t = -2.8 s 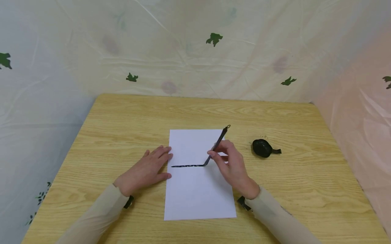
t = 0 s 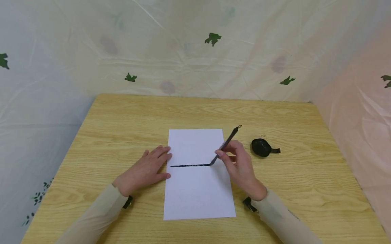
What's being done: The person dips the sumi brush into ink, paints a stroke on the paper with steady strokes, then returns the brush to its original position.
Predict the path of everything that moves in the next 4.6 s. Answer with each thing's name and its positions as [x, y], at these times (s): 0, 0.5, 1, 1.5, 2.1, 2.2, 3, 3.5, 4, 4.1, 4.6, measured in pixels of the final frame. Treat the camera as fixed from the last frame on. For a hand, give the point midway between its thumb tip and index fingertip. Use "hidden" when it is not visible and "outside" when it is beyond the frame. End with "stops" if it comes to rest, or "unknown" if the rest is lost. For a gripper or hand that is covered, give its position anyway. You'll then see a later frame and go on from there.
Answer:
black sumi brush: [225, 146] [227, 146] [229, 145] [230, 145] [231, 145] [231, 145] [240, 147] [252, 143] [276, 143] [283, 143] [304, 144]
right hand: [220, 151] [222, 151] [224, 151] [225, 150] [226, 150] [226, 150] [235, 149] [248, 145] [269, 144] [274, 145] [294, 145]

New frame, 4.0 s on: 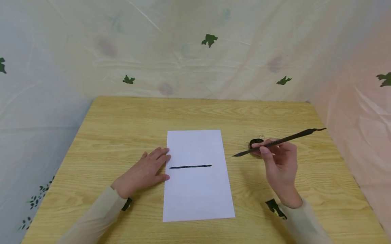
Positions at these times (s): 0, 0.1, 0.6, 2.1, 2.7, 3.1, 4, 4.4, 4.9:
black sumi brush: [273, 144] [280, 143] [301, 144] [312, 140] [313, 137] [304, 137] [287, 154] [278, 159] [274, 163]
right hand: [266, 145] [272, 145] [291, 145] [305, 139] [306, 136] [298, 136] [286, 153] [279, 160] [279, 163]

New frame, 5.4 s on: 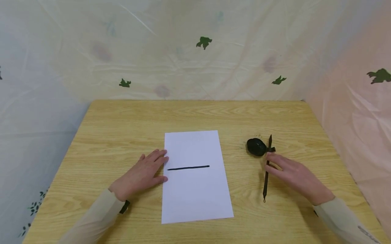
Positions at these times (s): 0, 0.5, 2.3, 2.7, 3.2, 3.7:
right hand: [273, 168] [274, 168] [276, 171] [278, 167] [282, 163] [276, 160]

